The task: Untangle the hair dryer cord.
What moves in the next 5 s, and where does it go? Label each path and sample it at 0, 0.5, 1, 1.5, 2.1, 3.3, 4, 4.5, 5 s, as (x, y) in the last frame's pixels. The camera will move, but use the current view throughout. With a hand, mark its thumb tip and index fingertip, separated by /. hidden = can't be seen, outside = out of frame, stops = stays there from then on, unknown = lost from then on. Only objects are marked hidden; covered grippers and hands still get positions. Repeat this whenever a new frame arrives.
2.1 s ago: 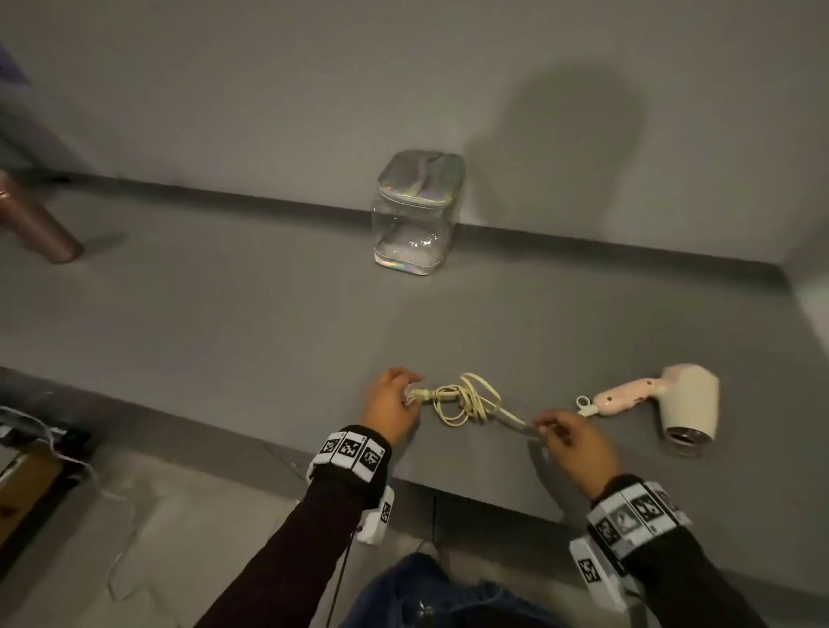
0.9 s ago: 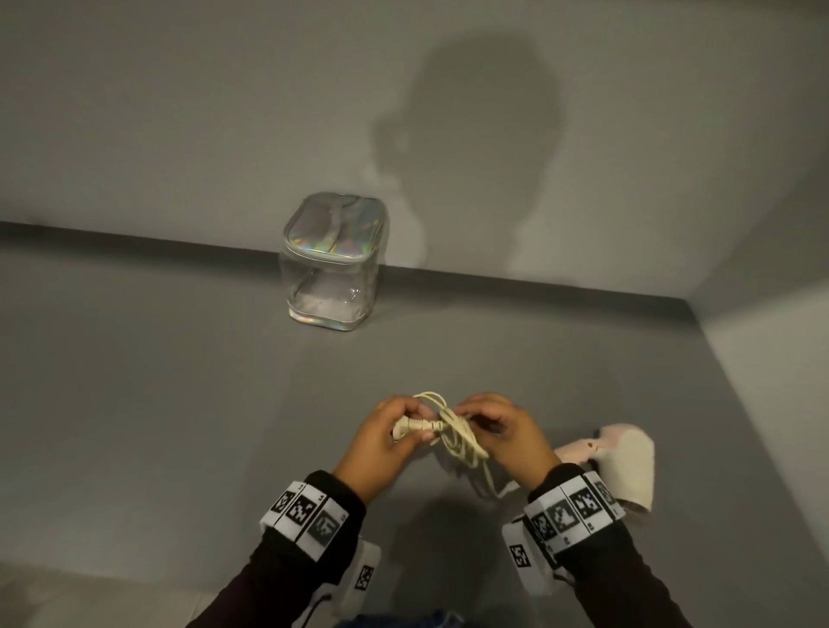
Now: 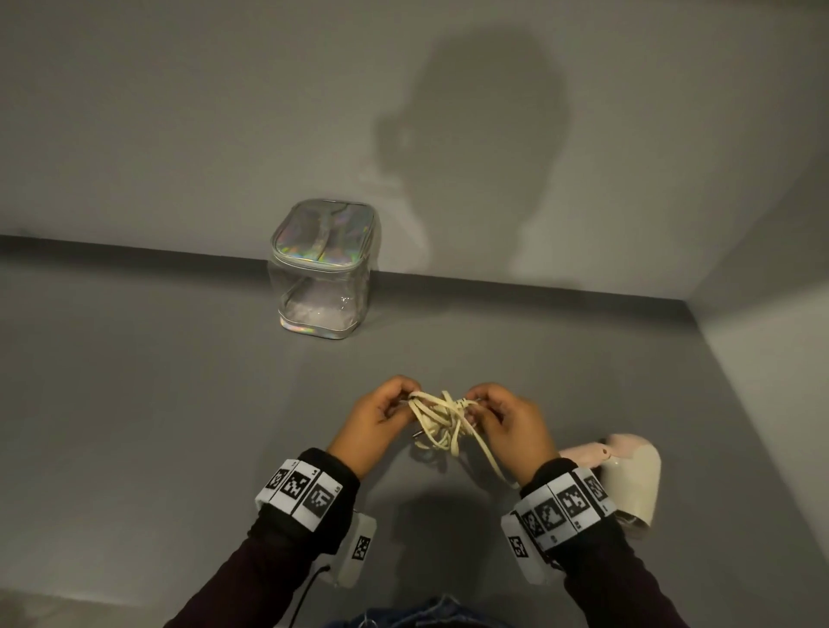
pink and white hair dryer with cream cord: (614, 456) (614, 454) (604, 455) (598, 456) (593, 455) (607, 464) (609, 459) (626, 458) (626, 457)
left hand: (421, 406)/(427, 403) (398, 405)/(403, 399) (376, 438)/(393, 427) (414, 401)/(413, 395) (442, 393)/(427, 407) (425, 389)/(426, 381) (410, 437)/(417, 390) (417, 377)/(424, 401) (341, 379)/(337, 383)
right hand: (473, 406)/(462, 406) (502, 400)/(499, 390) (486, 431)/(469, 409) (466, 422)/(452, 408) (475, 406)/(468, 389) (455, 412)/(472, 418) (522, 379)/(516, 385) (541, 403)/(539, 386) (547, 400)/(551, 385)

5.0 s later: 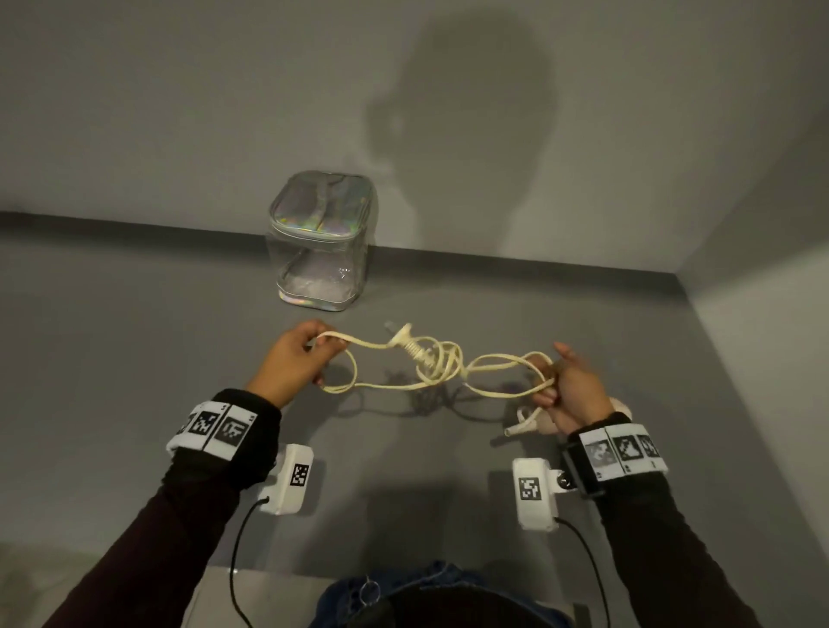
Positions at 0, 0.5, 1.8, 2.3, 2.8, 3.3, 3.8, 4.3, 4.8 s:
pink and white hair dryer with cream cord: (615, 409) (626, 415) (561, 405) (605, 402) (550, 416) (572, 400) (549, 421) (539, 401) (556, 399)
left hand: (343, 342)/(339, 345) (341, 333)/(342, 349) (303, 325)/(316, 341) (466, 387)/(483, 355) (508, 366)/(484, 381) (423, 343)/(432, 346) (431, 341)/(451, 321) (457, 397)/(455, 391) (411, 344)/(418, 353)
right hand: (541, 361)/(545, 347) (572, 368)/(550, 358) (599, 365)/(591, 357) (552, 335)/(535, 335) (513, 376)/(517, 352) (611, 331)/(605, 336) (535, 410)/(521, 397) (475, 476)/(474, 480) (471, 404)/(475, 390)

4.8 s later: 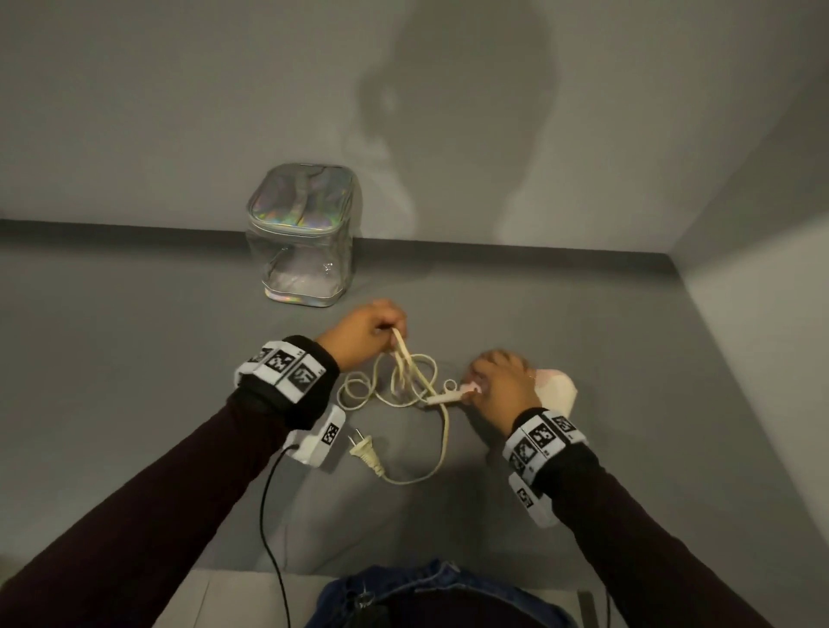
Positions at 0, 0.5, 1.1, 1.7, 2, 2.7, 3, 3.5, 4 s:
pink and white hair dryer with cream cord: (547, 388) (562, 359) (548, 376) (539, 376) (519, 378) (540, 370) (538, 372) (508, 373) (494, 372)
left hand: (397, 339)/(403, 348) (238, 323)/(247, 336) (297, 331)/(291, 348) (196, 366)/(194, 372) (222, 337)/(215, 360) (96, 405)/(95, 400) (80, 388)/(87, 369) (173, 428)/(192, 397) (141, 419)/(152, 399)
right hand: (462, 397)/(466, 382) (492, 348)/(485, 352) (394, 377)/(387, 349) (372, 415)/(379, 398) (296, 400)/(307, 391) (514, 306)/(496, 310) (480, 349)/(502, 347) (294, 391)/(268, 361) (225, 401)/(230, 401)

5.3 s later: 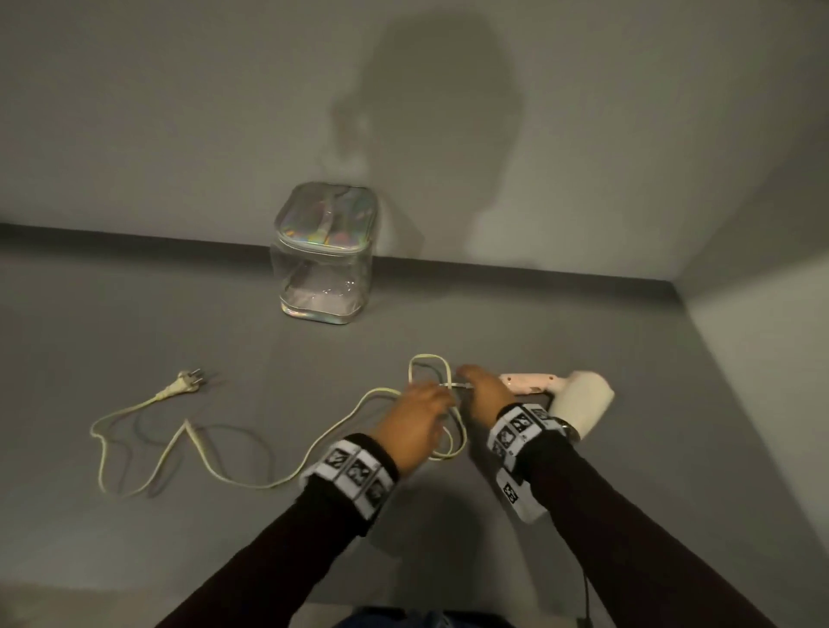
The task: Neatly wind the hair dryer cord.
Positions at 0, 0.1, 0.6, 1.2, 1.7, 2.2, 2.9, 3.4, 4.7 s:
pink and white hair dryer with cream cord: (563, 390) (564, 387) (628, 386) (603, 439) (604, 448) (601, 457) (572, 441) (591, 444) (587, 446)
left hand: (439, 424)/(456, 409) (453, 426)/(462, 414) (381, 375)/(367, 387) (562, 380)/(567, 358) (566, 407)/(565, 410) (477, 304)/(491, 299) (564, 388)/(519, 367) (488, 292)/(511, 285) (481, 286)/(487, 295)
right hand: (465, 396)/(454, 381) (453, 404)/(446, 394) (541, 343)/(546, 364) (634, 337)/(618, 348) (589, 352)/(562, 338) (593, 358)/(590, 382) (574, 331)/(556, 344) (613, 340)/(611, 373) (627, 343)/(624, 367)

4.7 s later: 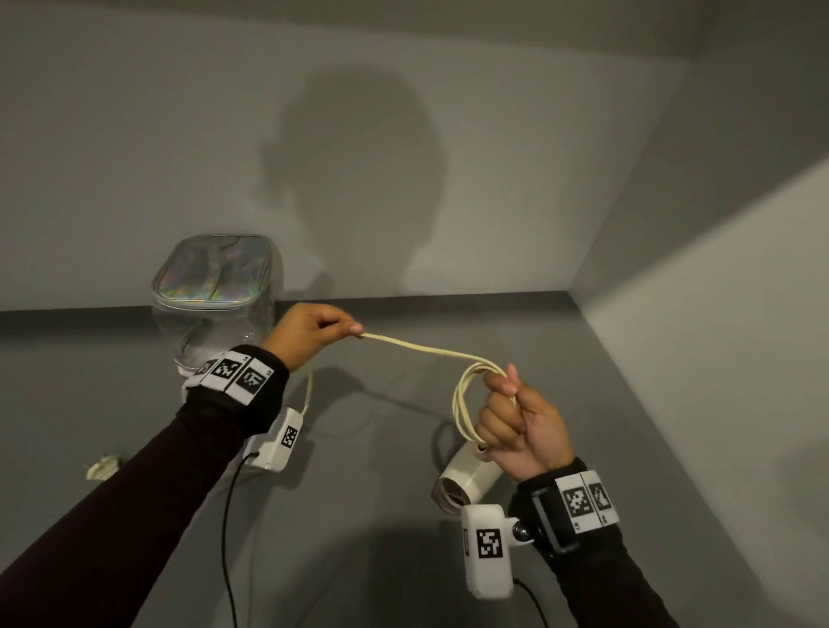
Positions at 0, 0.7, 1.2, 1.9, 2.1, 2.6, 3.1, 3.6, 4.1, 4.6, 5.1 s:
pink and white hair dryer with cream cord: (473, 471) (466, 472) (489, 471) (477, 463) (463, 472) (468, 479) (464, 463) (445, 484) (456, 481) (451, 463) (456, 481)
left hand: (364, 325)/(368, 334) (462, 396)/(457, 386) (347, 327)/(363, 323) (433, 486)/(424, 483) (451, 389)/(436, 383) (365, 325)/(386, 317) (407, 500)/(410, 489) (420, 389)/(400, 386) (384, 380)/(394, 398) (418, 415)/(414, 414) (467, 373)/(482, 325)
right hand: (495, 364)/(490, 389) (463, 355)/(441, 380) (519, 364)/(521, 398) (507, 344)/(493, 362) (459, 356)/(436, 379) (474, 362)/(476, 397) (506, 337)/(485, 360) (426, 361)/(396, 403) (496, 341)/(477, 388) (433, 421)/(440, 345) (474, 325)/(433, 398)

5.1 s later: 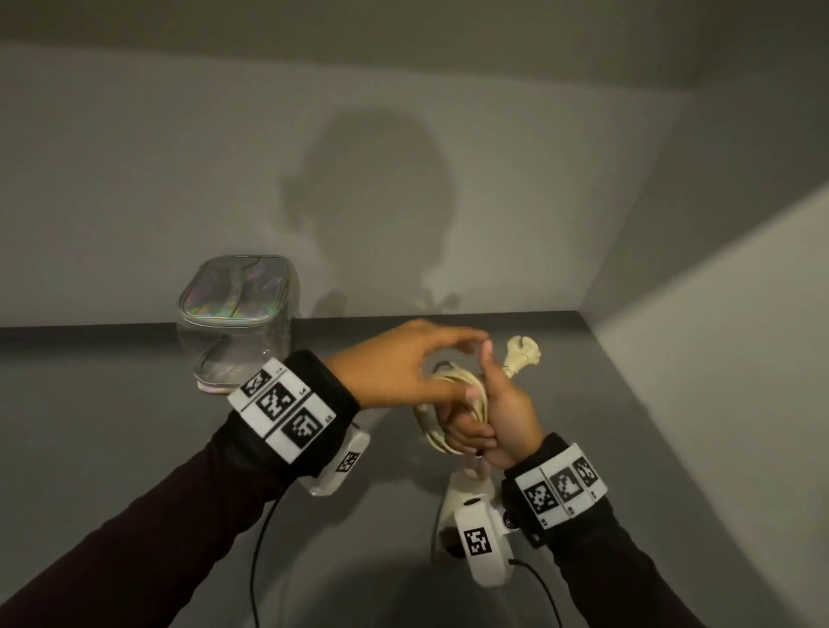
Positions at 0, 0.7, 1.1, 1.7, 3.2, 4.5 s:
pink and white hair dryer with cream cord: (468, 496) (457, 507) (452, 532) (453, 523) (444, 505) (438, 479)
left hand: (478, 389)/(493, 343) (455, 354)/(461, 363) (513, 388)/(490, 420) (502, 411)/(483, 434) (481, 385)/(472, 415) (496, 406)/(480, 408)
right hand: (485, 343)/(446, 413) (480, 396)/(463, 382) (491, 420)/(475, 415) (530, 383)/(501, 383) (550, 356)/(533, 357) (463, 454)/(470, 387)

